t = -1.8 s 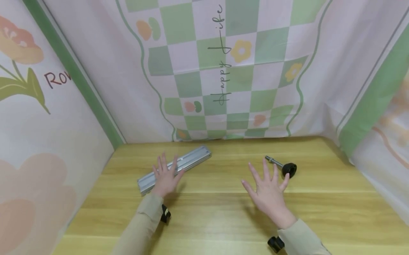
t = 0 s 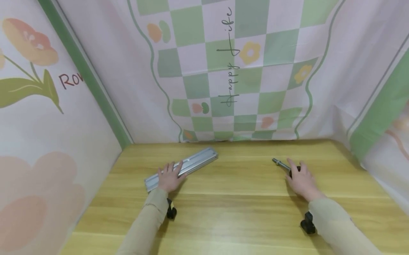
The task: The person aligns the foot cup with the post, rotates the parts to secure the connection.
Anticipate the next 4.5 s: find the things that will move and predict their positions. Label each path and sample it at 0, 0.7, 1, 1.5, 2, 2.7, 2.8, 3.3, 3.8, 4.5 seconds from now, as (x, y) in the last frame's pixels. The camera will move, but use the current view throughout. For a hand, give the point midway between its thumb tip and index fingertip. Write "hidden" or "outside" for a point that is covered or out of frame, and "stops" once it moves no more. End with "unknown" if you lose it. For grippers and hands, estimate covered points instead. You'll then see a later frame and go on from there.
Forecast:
silver aluminum profile post: (182, 169) (182, 169) (182, 169) (182, 169) (183, 169) (183, 170) (183, 170) (185, 161) (190, 146) (224, 158)
black foot cup with threaded stem: (290, 169) (284, 167) (282, 169) (276, 170) (272, 171) (271, 173) stops
left hand: (193, 167) (194, 168) (194, 168) (193, 168) (194, 170) (204, 167) (205, 166) (205, 156) (205, 142) (231, 152)
right hand: (295, 166) (292, 165) (291, 164) (289, 165) (288, 166) (287, 168) stops

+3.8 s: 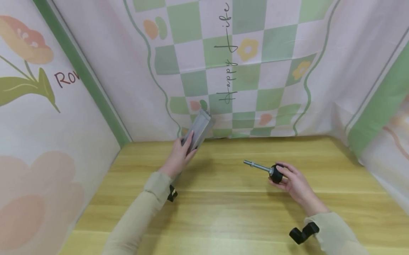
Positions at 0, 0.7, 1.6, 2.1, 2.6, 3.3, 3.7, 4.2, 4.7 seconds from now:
silver aluminum profile post: (189, 144) (222, 156) (229, 157) stops
black foot cup with threaded stem: (270, 171) (271, 173) (274, 167) (284, 119) (270, 101) (254, 90) (249, 90) (236, 92) (233, 92)
left hand: (203, 140) (230, 150) (236, 157) stops
right hand: (286, 165) (287, 166) (291, 160) (302, 113) (284, 84) (263, 73) (255, 76) (236, 83) (231, 87)

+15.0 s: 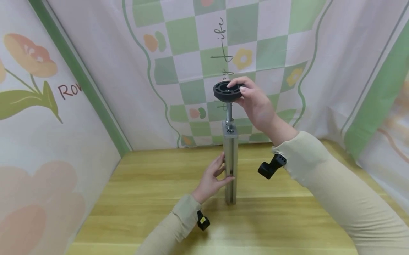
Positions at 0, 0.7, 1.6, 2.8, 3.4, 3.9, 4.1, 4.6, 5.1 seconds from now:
left hand: (237, 166) (237, 165) (238, 165) (238, 165) (238, 166) (237, 166) (237, 163) (235, 151) (234, 145)
right hand: (243, 88) (237, 95) (241, 79) (239, 91) (234, 95) (232, 95) (233, 96) (235, 96) (244, 81)

